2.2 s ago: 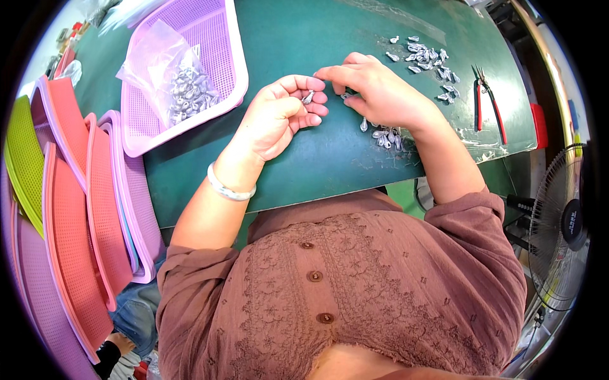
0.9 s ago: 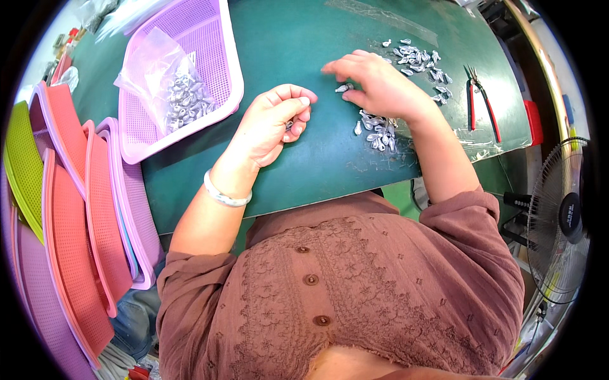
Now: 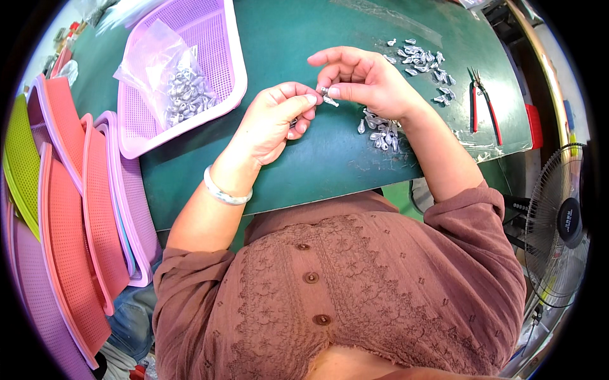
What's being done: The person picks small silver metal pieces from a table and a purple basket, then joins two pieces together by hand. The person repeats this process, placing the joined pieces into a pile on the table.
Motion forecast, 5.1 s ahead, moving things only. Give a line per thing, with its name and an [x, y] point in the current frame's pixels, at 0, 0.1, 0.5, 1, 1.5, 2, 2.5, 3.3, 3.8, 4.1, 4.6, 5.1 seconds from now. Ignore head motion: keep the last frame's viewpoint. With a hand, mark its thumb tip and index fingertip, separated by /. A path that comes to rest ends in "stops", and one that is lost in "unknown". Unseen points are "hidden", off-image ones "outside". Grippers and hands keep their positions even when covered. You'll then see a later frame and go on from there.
small silver metal piece: [330, 101] [331, 99] [333, 96] [326, 96] [322, 102] [330, 95] [326, 96] [318, 89] [317, 86] [318, 87] [323, 91] [313, 80]
small silver metal piece: [324, 91] [323, 90] [325, 86] [324, 88] [327, 86] [330, 84] [324, 86] [320, 82] [317, 80] [332, 65] hidden hidden
left hand: [313, 95]/[318, 100] [313, 95]/[319, 101] [314, 95]/[319, 102] [318, 99]/[319, 98] [325, 109]/[324, 99] [318, 99]/[323, 94] [316, 96]/[321, 98] [314, 93]/[317, 94] [313, 89]/[317, 93] [315, 90]/[317, 92] [320, 94]/[322, 92] [312, 87]/[313, 86]
right hand: [332, 92]/[312, 63] [333, 90]/[312, 62] [333, 85]/[314, 61] [332, 88]/[313, 64] [333, 96]/[311, 75] [335, 79]/[318, 54] [330, 81]/[315, 68] [329, 84]/[318, 79] [328, 80]/[321, 72] [339, 66]/[332, 55] [419, 78]/[410, 59] [324, 84]/[301, 58]

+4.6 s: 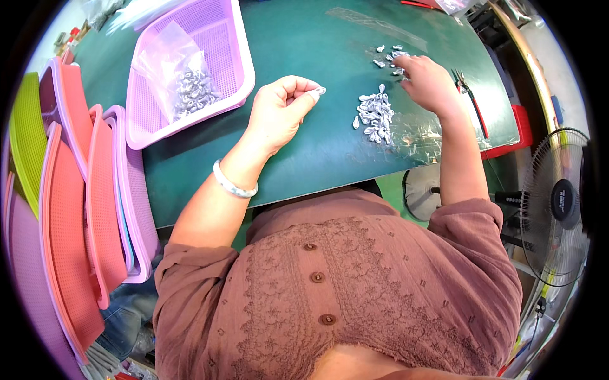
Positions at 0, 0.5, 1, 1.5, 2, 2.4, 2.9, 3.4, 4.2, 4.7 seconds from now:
small silver metal piece: [321, 90] [312, 79] [315, 78] [316, 78] [318, 79] [317, 79] [314, 83] [313, 86] [312, 84] [316, 88]
left hand: [319, 93]/[320, 92] [311, 86]/[312, 86] [308, 89]/[314, 88] [308, 89]/[313, 91] [309, 89]/[315, 91] [310, 89]/[315, 91] [308, 89]/[313, 92] [311, 88]/[313, 94] [315, 90]/[310, 83] [316, 93]/[313, 88]
right hand: [406, 79]/[397, 63] [322, 84]/[302, 60] [323, 79]/[307, 57] [323, 78]/[307, 60] [323, 77]/[308, 63] [324, 79]/[309, 62] [322, 84]/[308, 63] [320, 88]/[305, 69] [317, 89]/[304, 69] [318, 94]/[305, 69]

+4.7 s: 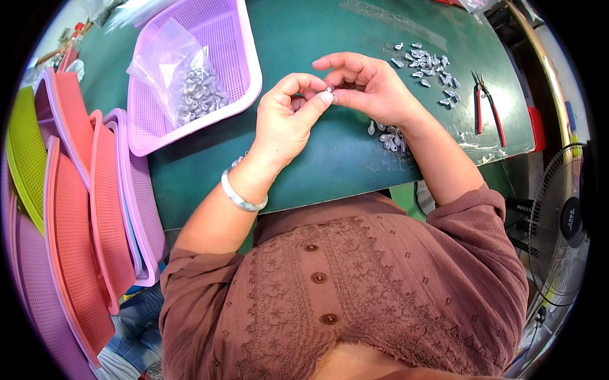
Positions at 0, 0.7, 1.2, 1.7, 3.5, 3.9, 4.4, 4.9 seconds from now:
left hand: [330, 96]/[326, 91] [327, 93]/[329, 91] [321, 91]/[321, 88] [320, 92]/[321, 89] [316, 99]/[317, 94] [318, 96]/[319, 94] [314, 86]/[317, 85] [319, 88]/[317, 82]

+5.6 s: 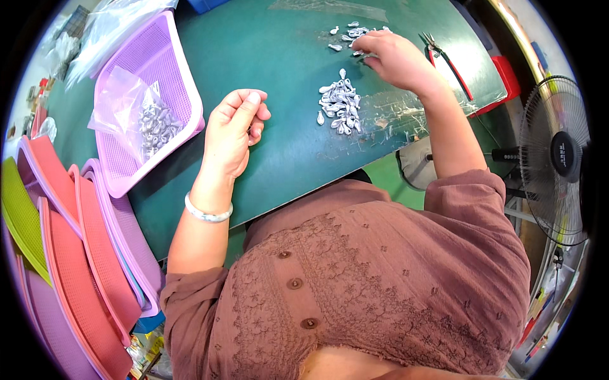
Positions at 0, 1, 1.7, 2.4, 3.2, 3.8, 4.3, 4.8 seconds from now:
small silver metal piece: hidden [358, 52] [279, 78] [267, 92] [266, 104] [268, 104] [267, 99] [265, 95]
right hand: [370, 56]/[358, 45] [366, 52]/[349, 38] [287, 76]/[261, 54] [275, 90]/[255, 71] [274, 102]/[256, 86] [276, 103]/[258, 87] [273, 97]/[257, 80] [272, 95]/[258, 78]

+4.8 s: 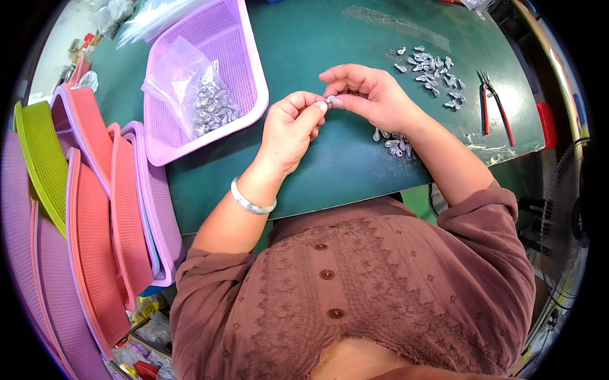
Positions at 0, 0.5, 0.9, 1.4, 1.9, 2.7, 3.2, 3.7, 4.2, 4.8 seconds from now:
small silver metal piece: [329, 100] [332, 97] [331, 100] [327, 97] [330, 101] [316, 105] [309, 118] [302, 124] hidden hidden
bunch of small silver metal pieces: hidden hidden hidden hidden hidden [387, 118] [350, 121] [343, 128] [358, 126] [358, 126]
small silver metal piece: hidden hidden hidden hidden hidden hidden hidden hidden [341, 115] [346, 143]
left hand: [324, 104]/[328, 106] [323, 100]/[330, 107] [321, 100]/[328, 108] [320, 99]/[328, 104] [322, 100]/[328, 99] [305, 101]/[317, 101] [313, 102]/[322, 101] [311, 103]/[319, 98] [321, 104]/[325, 104] [328, 106]/[327, 104]
right hand: [336, 101]/[325, 81] [339, 101]/[327, 77] [338, 101]/[327, 76] [339, 104]/[327, 69] [340, 105]/[328, 71] [390, 117]/[367, 85] [362, 121]/[332, 101] [351, 131]/[319, 116] [344, 103]/[324, 76] [344, 93]/[328, 78]

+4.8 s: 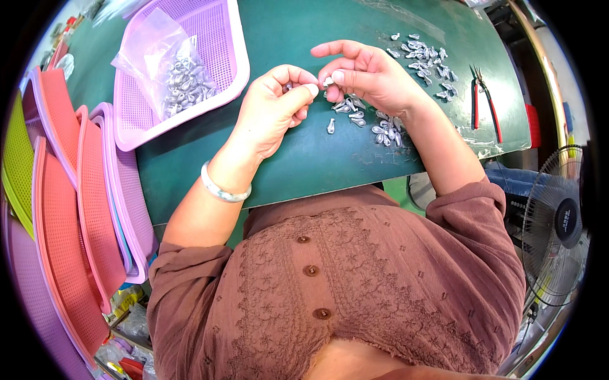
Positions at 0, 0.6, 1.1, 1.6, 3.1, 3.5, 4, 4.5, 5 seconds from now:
small silver metal piece: [327, 82] [323, 83] [321, 83] [321, 82] [321, 82] [296, 91] [303, 104] [295, 96] [287, 88]
small silver metal piece: hidden hidden hidden [330, 96] [330, 96] [333, 93] [324, 83] stops
left hand: [315, 86]/[314, 84] [314, 82]/[313, 86] [314, 82]/[311, 84] [313, 80]/[314, 86] [311, 82]/[317, 79] [292, 75]/[306, 73] [311, 85]/[320, 84] [310, 77]/[314, 80] [317, 82]/[317, 80]
right hand: [333, 73]/[316, 57] [332, 75]/[316, 56] [331, 79]/[316, 55] [329, 85]/[316, 48] [334, 85]/[320, 37] [333, 99]/[313, 60] [332, 85]/[316, 46] [332, 84]/[317, 44] [331, 80]/[315, 43]

